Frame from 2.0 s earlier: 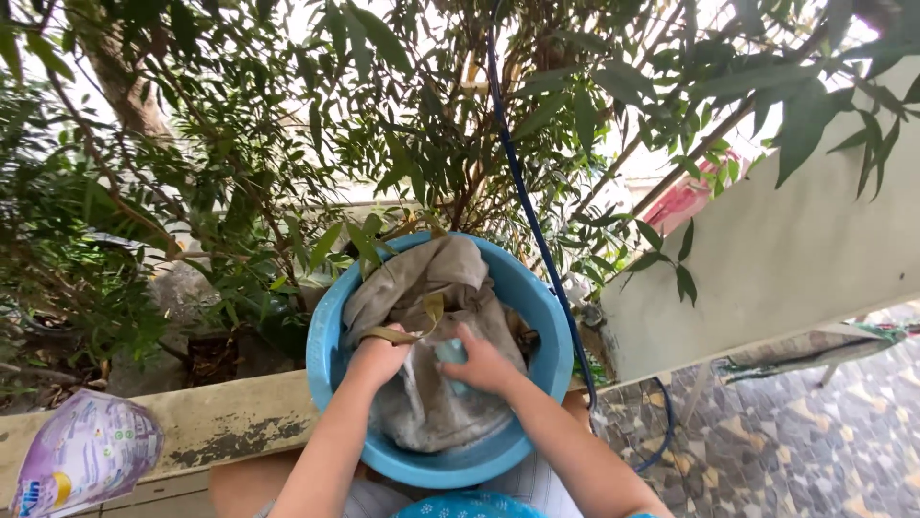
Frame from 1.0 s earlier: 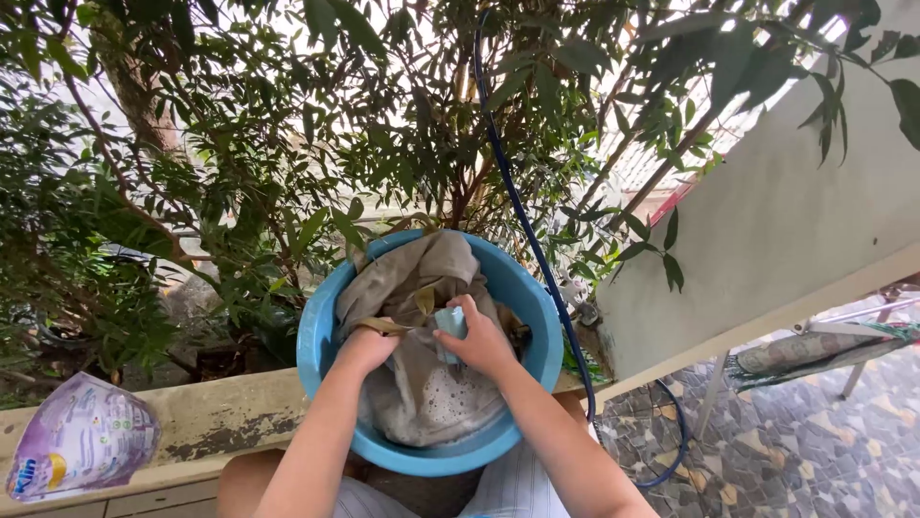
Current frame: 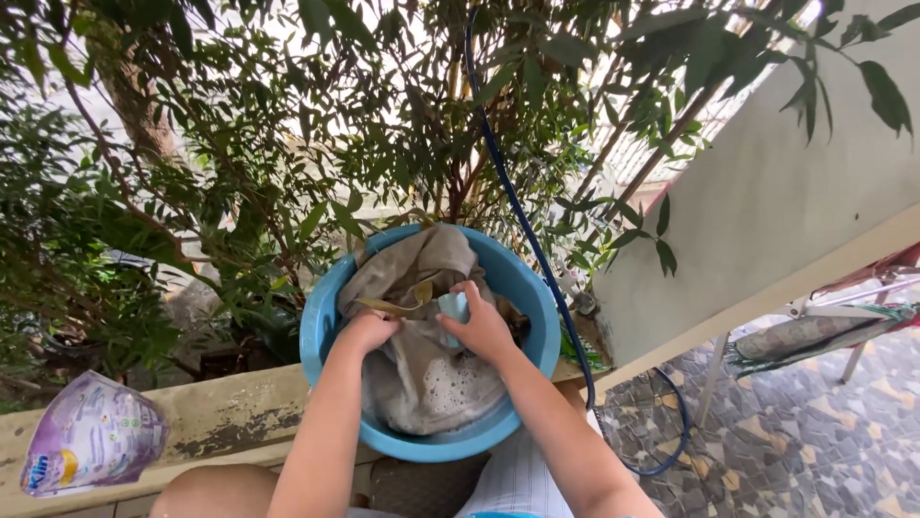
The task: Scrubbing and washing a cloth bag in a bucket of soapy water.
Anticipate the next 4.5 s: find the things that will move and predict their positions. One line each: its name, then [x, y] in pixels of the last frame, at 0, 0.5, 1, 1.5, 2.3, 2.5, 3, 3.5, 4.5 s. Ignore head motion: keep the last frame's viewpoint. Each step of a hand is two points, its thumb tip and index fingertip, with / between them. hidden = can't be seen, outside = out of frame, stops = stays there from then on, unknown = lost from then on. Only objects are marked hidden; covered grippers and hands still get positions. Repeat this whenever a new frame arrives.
beige cloth bag: [423, 328] [418, 328] [420, 329] [422, 325] [429, 315] [432, 314] [434, 313] [430, 321] [427, 320]
light blue scrub brush: [453, 309] [454, 314] [455, 313] [439, 333] [417, 363] [411, 370] [400, 374] [429, 378] [419, 382]
right hand: [438, 319]/[455, 290] [440, 327]/[460, 296] [442, 327]/[460, 291] [435, 356]/[438, 314] [409, 390]/[405, 354] [409, 384]/[401, 350] [395, 398]/[388, 365] [429, 394]/[416, 361] [430, 411]/[413, 364]

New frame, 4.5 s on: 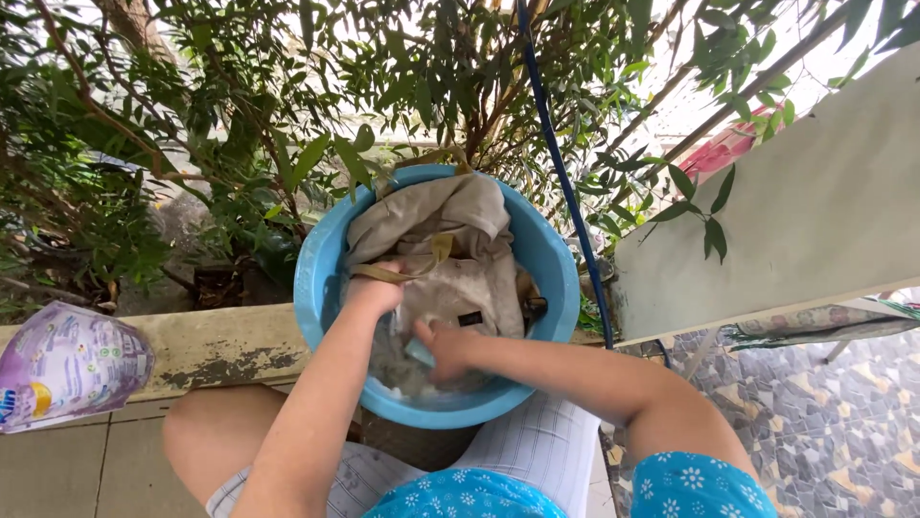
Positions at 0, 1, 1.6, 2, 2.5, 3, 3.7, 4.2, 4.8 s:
light blue scrub brush: [421, 350] [418, 346] [421, 328] [416, 377] [419, 296] [424, 373] [481, 300] [500, 285] [501, 283]
left hand: [409, 282]/[407, 268] [410, 278]/[405, 271] [402, 270]/[405, 263] [411, 260]/[405, 261] [407, 262]/[408, 260] [404, 261]/[408, 260] [437, 288]/[423, 274] [406, 269]/[397, 232] [410, 261]/[413, 255]
right hand: [432, 381]/[416, 329] [429, 362]/[415, 319] [448, 350]/[423, 311] [440, 398]/[409, 355] [437, 302]/[410, 285] [447, 389]/[410, 357] [474, 321]/[484, 276] [490, 303]/[506, 263] [492, 301]/[509, 261]

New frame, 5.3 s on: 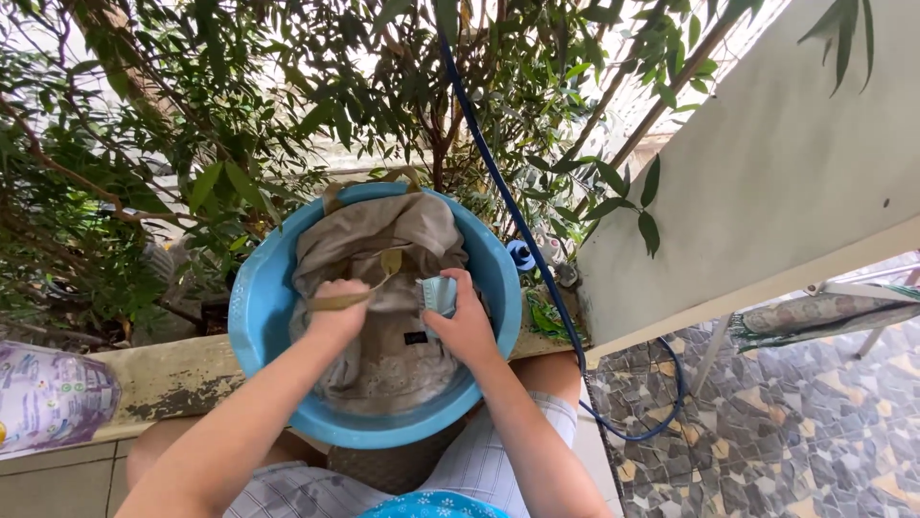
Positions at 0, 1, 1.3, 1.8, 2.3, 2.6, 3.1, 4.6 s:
beige cloth bag: [381, 302] [385, 306] [394, 304] [376, 297] [375, 303] [372, 273] [383, 251] [354, 259]
light blue scrub brush: [438, 295] [437, 304] [438, 303] [448, 299] [474, 276] [484, 281] [457, 280] [418, 275]
left hand: [364, 298]/[367, 296] [372, 250]/[354, 222] [341, 241]/[342, 229] [318, 233]/[316, 238] [324, 258]/[328, 247] [356, 210]/[351, 213] [416, 229]/[402, 200] [388, 274]/[381, 224]
right hand: [426, 312]/[445, 272] [427, 322]/[443, 279] [426, 322]/[444, 280] [435, 317]/[457, 276] [459, 291]/[494, 259] [466, 296]/[505, 267] [444, 296]/[472, 258] [409, 303]/[415, 270]

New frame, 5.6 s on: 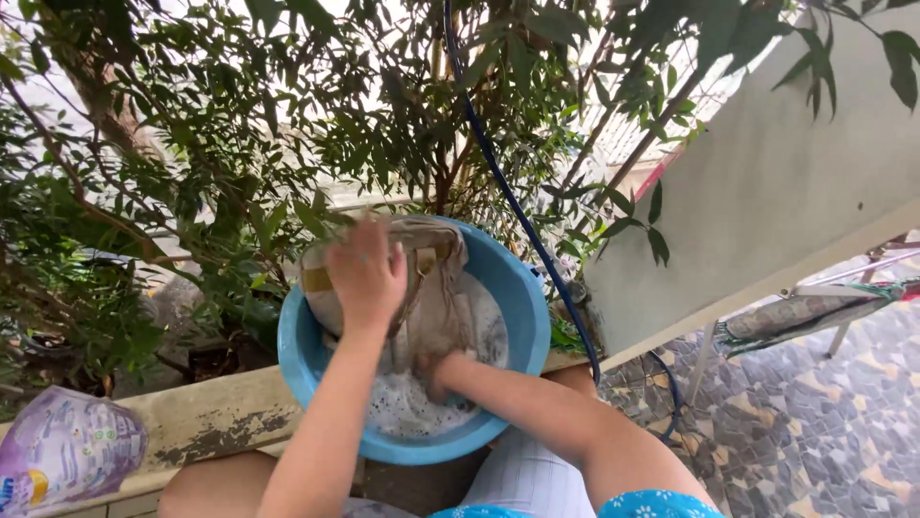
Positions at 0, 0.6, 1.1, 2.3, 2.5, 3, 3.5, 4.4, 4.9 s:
beige cloth bag: [402, 292] [433, 326] [418, 334] [420, 341] [415, 341] [418, 342] [428, 338] stops
left hand: [405, 252]/[385, 216] [458, 368]/[436, 365] [429, 397]/[399, 346] [424, 413]/[420, 392] [434, 403]/[431, 381] [425, 306]/[419, 296] [395, 279]/[375, 258] stops
right hand: [438, 399]/[421, 361] [413, 381]/[402, 329] [459, 347]/[449, 328] [453, 368]/[438, 327] [441, 359]/[430, 318] [453, 365]/[438, 325] [430, 386]/[414, 346] [413, 399]/[399, 361] [409, 384]/[395, 357]

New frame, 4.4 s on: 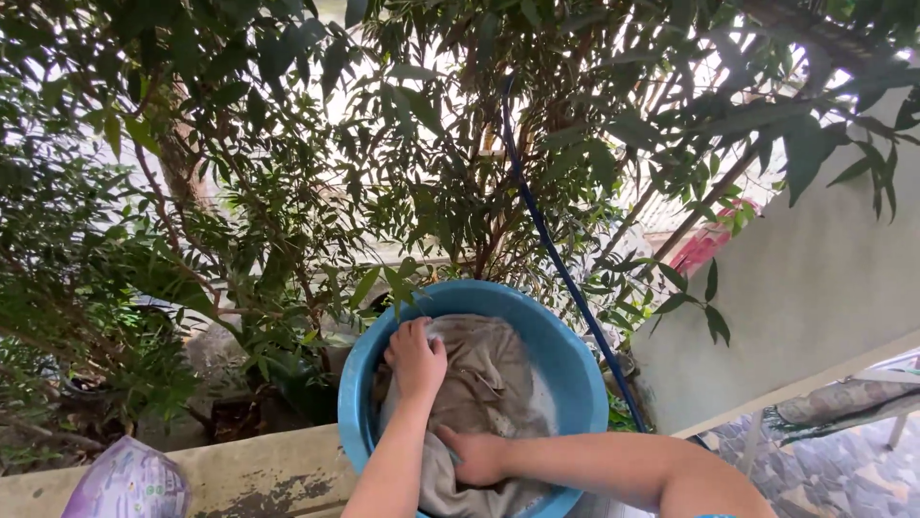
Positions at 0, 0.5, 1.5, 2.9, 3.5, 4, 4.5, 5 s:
light blue scrub brush: hidden hidden hidden [504, 410] [500, 364] [497, 338] [497, 340] [469, 340]
left hand: [438, 342]/[426, 322] [443, 343]/[429, 324] [439, 348]/[429, 330] [442, 350]/[424, 343] [431, 377]/[413, 393] [419, 372]/[409, 384] [417, 368]/[407, 383] [399, 371]/[403, 393]
right hand: [455, 473]/[439, 428] [445, 453]/[430, 422] [428, 438]/[419, 408] [492, 426]/[505, 378] [496, 387]/[499, 355] [487, 344]/[508, 322] [493, 349]/[506, 326] [486, 357]/[504, 330]

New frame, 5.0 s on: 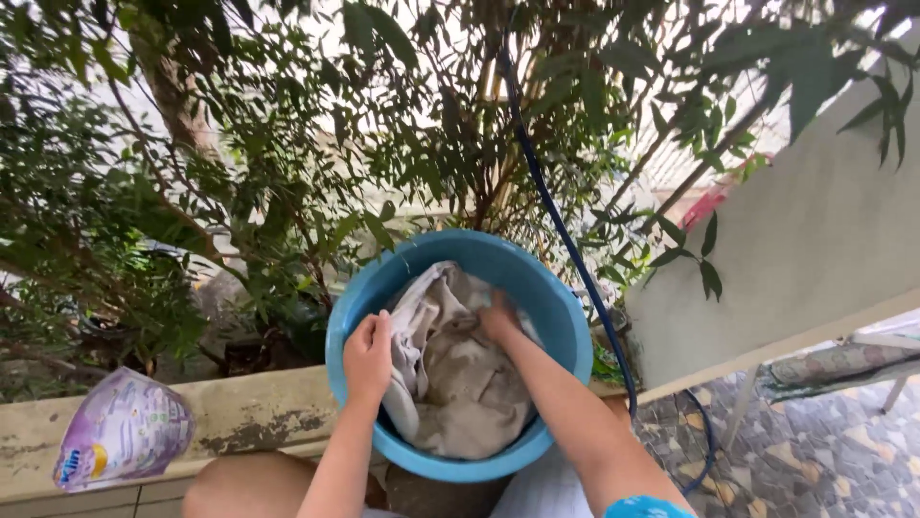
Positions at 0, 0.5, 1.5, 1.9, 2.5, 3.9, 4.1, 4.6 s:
light blue scrub brush: [460, 291] [413, 286] [423, 281] [404, 303] [417, 289] [419, 281] [403, 300] [404, 295]
left hand: [385, 316]/[389, 338] [369, 316]/[383, 343] stops
right hand: [478, 310]/[498, 285] [402, 308]/[405, 274] [413, 297]/[419, 269] [396, 313]/[400, 285] [406, 304]/[411, 277] [410, 295]/[417, 268] [396, 311]/[400, 281] [398, 306]/[402, 277]

